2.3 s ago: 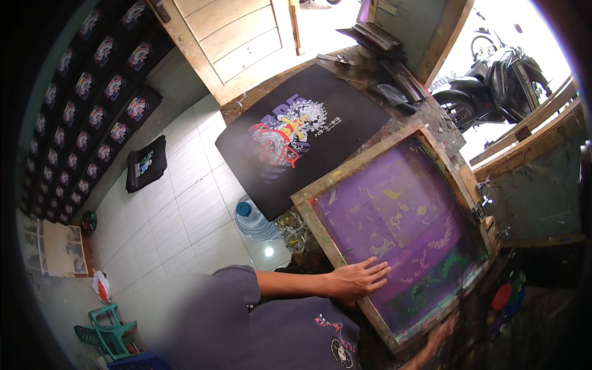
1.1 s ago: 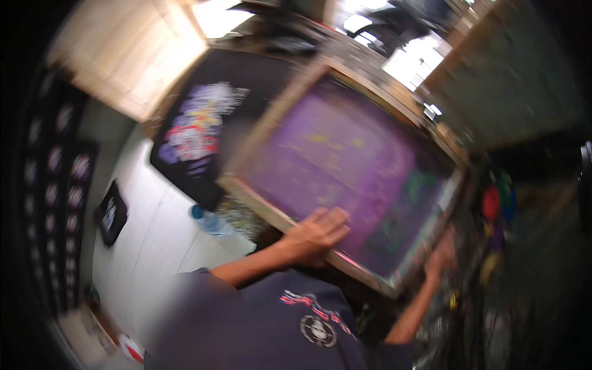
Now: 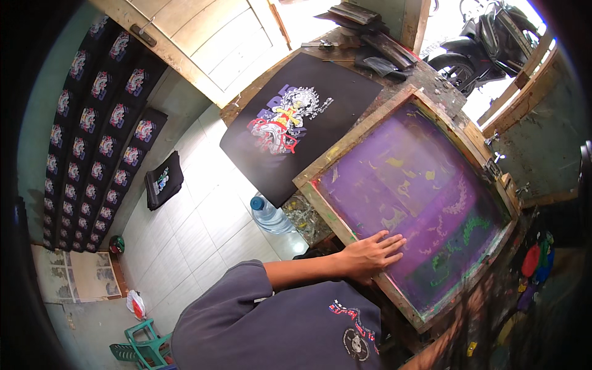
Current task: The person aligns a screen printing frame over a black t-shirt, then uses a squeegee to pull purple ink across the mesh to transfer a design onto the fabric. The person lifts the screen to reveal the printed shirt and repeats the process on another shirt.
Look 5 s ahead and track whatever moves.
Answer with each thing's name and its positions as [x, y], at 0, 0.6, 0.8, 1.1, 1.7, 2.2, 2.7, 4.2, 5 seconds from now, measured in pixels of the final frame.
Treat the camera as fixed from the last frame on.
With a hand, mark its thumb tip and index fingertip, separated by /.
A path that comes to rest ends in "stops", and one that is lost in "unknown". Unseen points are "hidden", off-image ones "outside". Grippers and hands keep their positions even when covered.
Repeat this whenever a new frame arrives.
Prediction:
left hand: [372, 279]/[400, 253] [371, 279]/[400, 253] [368, 276]/[397, 253] [366, 277]/[395, 251] [357, 272]/[377, 247] [357, 271]/[376, 248] [357, 270]/[372, 256] [370, 272]/[379, 257] [360, 271]/[372, 257]

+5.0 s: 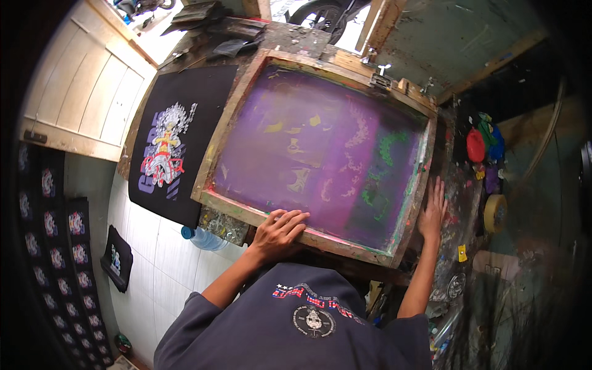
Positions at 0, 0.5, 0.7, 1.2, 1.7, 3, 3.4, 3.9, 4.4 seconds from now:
small yellow tape piece: [480, 174] [480, 174] [480, 174] [480, 174] [480, 174] [480, 174] [477, 178] [469, 180] [471, 184]
left hand: [301, 243]/[302, 226] [296, 242]/[298, 227] [296, 241]/[298, 227] [296, 243]/[297, 227] [295, 241]/[297, 226] [460, 198]/[463, 183] [456, 198]/[466, 179] stops
right hand: [424, 207]/[431, 178] [421, 205]/[428, 179] [420, 203]/[430, 179] [419, 201]/[431, 180] [419, 194]/[433, 176] [415, 195]/[427, 182] [480, 183]/[480, 184] [473, 183]/[475, 179] [474, 188]/[475, 183]

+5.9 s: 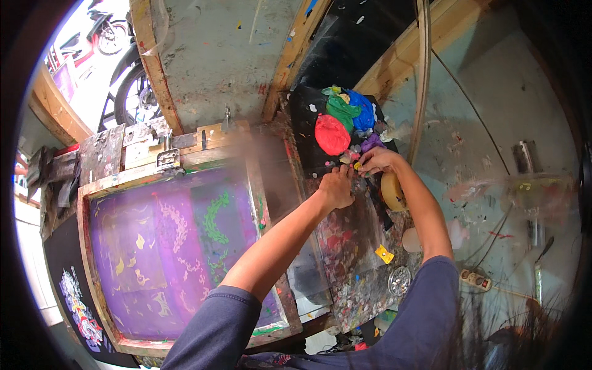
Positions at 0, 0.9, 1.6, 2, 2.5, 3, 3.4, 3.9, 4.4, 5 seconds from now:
rectangular yellow tape piece: [384, 254] [384, 254] [384, 254] [378, 250] [377, 250] [385, 249] [380, 247] [376, 241] [382, 242] [382, 254]
left hand: [351, 198]/[349, 169] [351, 199]/[348, 169] [354, 228]/[350, 203] [358, 249]/[362, 238] [357, 252]/[365, 242] [356, 255]/[361, 248] [354, 257]/[360, 249] [354, 259]/[357, 251] [363, 273]/[364, 258] [213, 352]/[186, 330]
right hand: [360, 171]/[358, 167] [356, 171]/[360, 167] [358, 173]/[365, 168] [376, 250]/[377, 242] [377, 251]/[379, 245] [382, 246]/[381, 242] [378, 243]/[375, 241] [374, 240]/[374, 236] [380, 238]/[384, 235] [335, 247]/[348, 222]

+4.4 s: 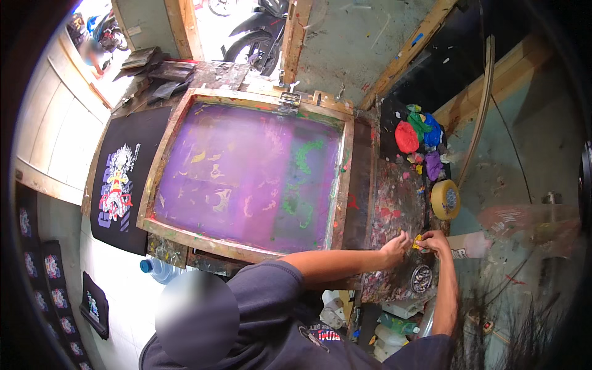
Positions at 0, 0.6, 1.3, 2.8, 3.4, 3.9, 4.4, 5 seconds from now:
wooden screen printing frame with purple mesh: [250, 176] [249, 175] [278, 64] [281, 14] stops
translucent plastic squeeze bottle: [469, 246] [469, 246] [469, 246] [469, 246] [466, 246] [376, 256] [377, 255] [449, 236]
left hand: [392, 264]/[398, 252] [236, 270]/[227, 235] [173, 66]/[152, 38] [295, 202]/[303, 151] [275, 213]/[286, 155] [276, 212]/[284, 153] [277, 213]/[284, 154] [271, 213]/[280, 154]
right hand: [415, 241]/[419, 240] [382, 222]/[399, 206] [352, 213]/[371, 194] [352, 176]/[357, 170] [471, 233]/[488, 242] [364, 260]/[367, 231] [357, 252]/[362, 235] [454, 237]/[469, 233]

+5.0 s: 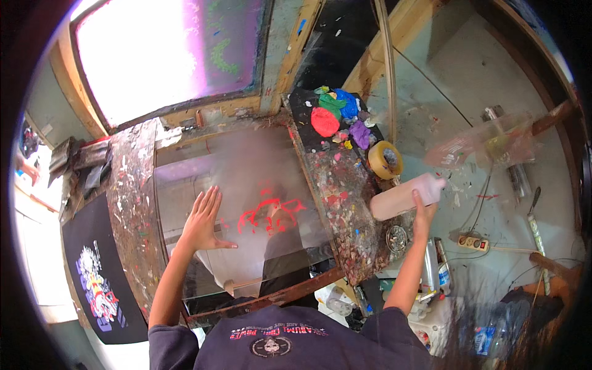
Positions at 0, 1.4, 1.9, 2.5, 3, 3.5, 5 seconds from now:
translucent plastic squeeze bottle: [406, 196] [426, 204] stops
small stained cleaning wad: hidden [370, 119] [363, 121] [373, 136] [296, 209] [270, 197] [299, 198]
right hand: [410, 195]/[424, 185] [358, 121]/[363, 118] [359, 122]/[364, 116] [371, 132]/[371, 129] [295, 227]/[294, 210] [249, 217]/[262, 195] [303, 207]/[297, 196]

